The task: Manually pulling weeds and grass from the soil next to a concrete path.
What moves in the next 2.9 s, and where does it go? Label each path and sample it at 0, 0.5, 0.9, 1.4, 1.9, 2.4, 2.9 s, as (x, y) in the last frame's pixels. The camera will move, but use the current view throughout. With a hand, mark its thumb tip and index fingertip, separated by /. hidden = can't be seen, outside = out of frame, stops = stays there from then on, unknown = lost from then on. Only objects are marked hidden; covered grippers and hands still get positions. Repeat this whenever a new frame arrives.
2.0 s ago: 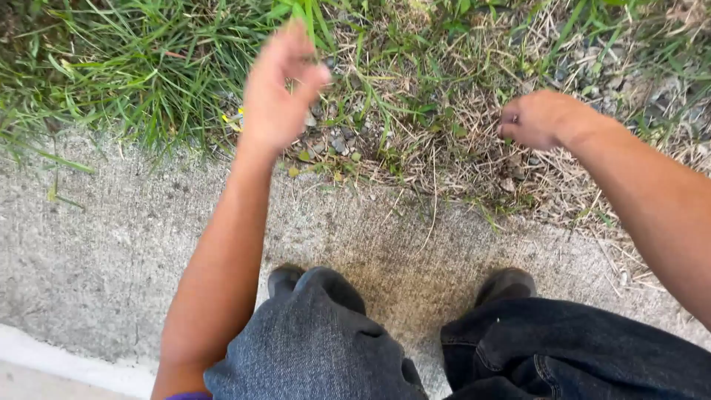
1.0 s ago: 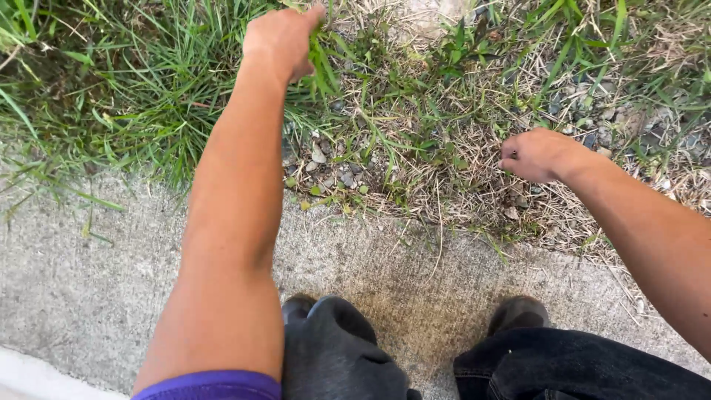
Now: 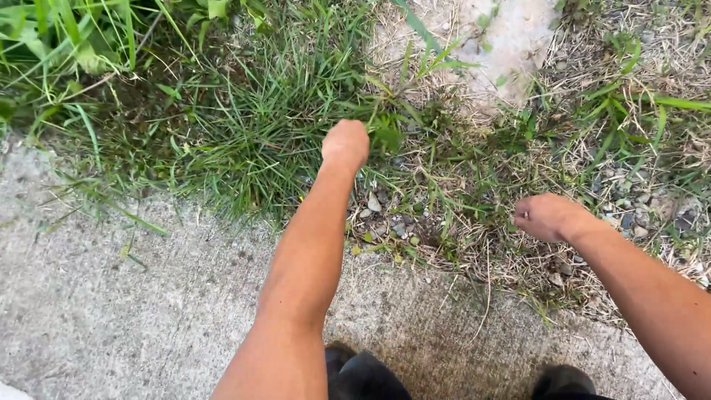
left hand: (357, 147)/(356, 152) (361, 163)/(363, 165) (378, 134)/(353, 114) (269, 164)/(256, 150) (107, 54)/(71, 24) (186, 152)/(192, 134) (373, 86)/(351, 57)
right hand: (511, 222)/(515, 224) (474, 201)/(477, 200) (441, 114)/(448, 123) (353, 83)/(359, 91) (339, 140)/(354, 135) (331, 134)/(350, 134) (282, 84)/(285, 79)

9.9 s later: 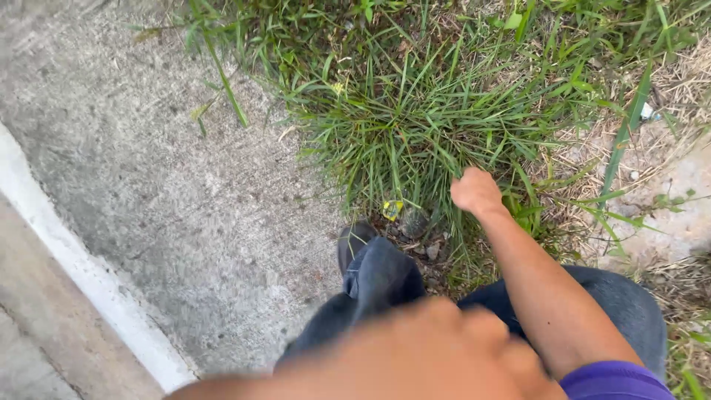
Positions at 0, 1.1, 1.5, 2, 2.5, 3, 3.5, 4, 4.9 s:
left hand: outside (385, 227)/(382, 231) (384, 222)/(382, 228) (384, 219)/(382, 226) (383, 201)/(382, 204) (374, 183)/(361, 158) (417, 209)/(407, 210) (452, 251)/(456, 248) (317, 83)/(316, 80)
right hand: (452, 182)/(457, 191) (531, 177)/(533, 182) (572, 141)/(573, 139) (463, 205)/(482, 214) (469, 209)/(480, 219) (462, 205)/(479, 219) (460, 215)/(475, 224) (450, 215)/(460, 229) (444, 224)/(459, 235)

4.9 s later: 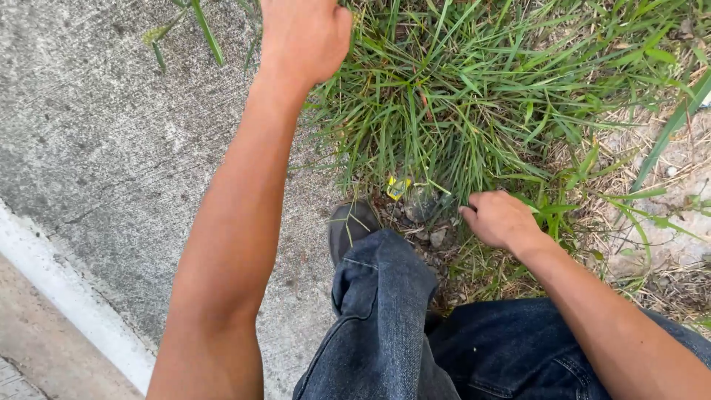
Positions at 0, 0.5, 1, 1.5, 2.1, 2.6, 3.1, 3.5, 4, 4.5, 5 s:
right hand: (460, 212)/(475, 226) (469, 216)/(478, 232) (463, 217)/(475, 230) (456, 205)/(473, 223) (451, 210)/(462, 235) (443, 210)/(458, 237) (463, 180)/(478, 221) (461, 190)/(469, 226) (454, 197)/(463, 231) (447, 190)/(466, 226) (464, 177)/(481, 219)

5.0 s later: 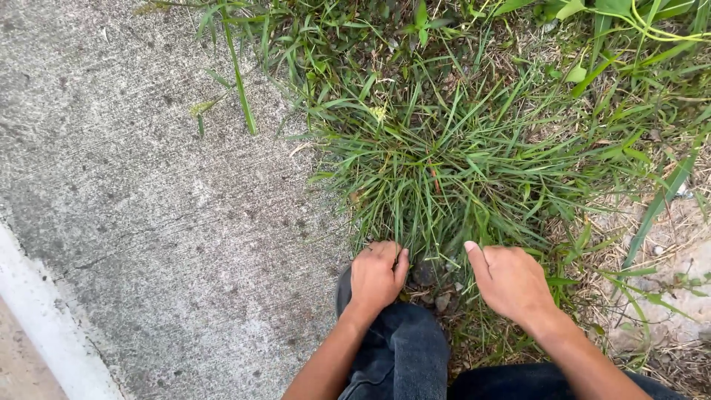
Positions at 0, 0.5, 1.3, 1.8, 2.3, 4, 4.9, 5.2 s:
left hand: (404, 251)/(394, 265) (402, 256)/(394, 254) (326, 207)/(328, 210) unknown
right hand: (471, 245)/(488, 287) (515, 237)/(520, 277) (443, 259)/(458, 206) (402, 293)/(420, 242) (403, 288)/(419, 243) (410, 285)/(419, 239) stops

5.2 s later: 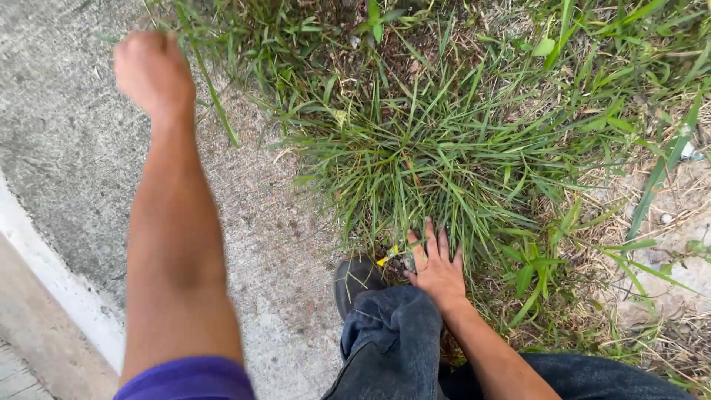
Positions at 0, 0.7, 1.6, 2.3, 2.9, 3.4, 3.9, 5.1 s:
left hand: (173, 35)/(175, 37) (328, 222)/(330, 217) (381, 224)/(375, 244) (381, 229)/(365, 219) (373, 230)/(370, 246) (392, 254)/(390, 265) (410, 271)/(410, 269) (370, 221)/(370, 233)
right hand: (405, 271)/(409, 229) (405, 274)/(412, 232) (406, 271)/(412, 228) (404, 273)/(412, 228) (393, 238)/(393, 251) (385, 233)/(379, 241) (404, 236)/(399, 248) (373, 211)/(368, 230)

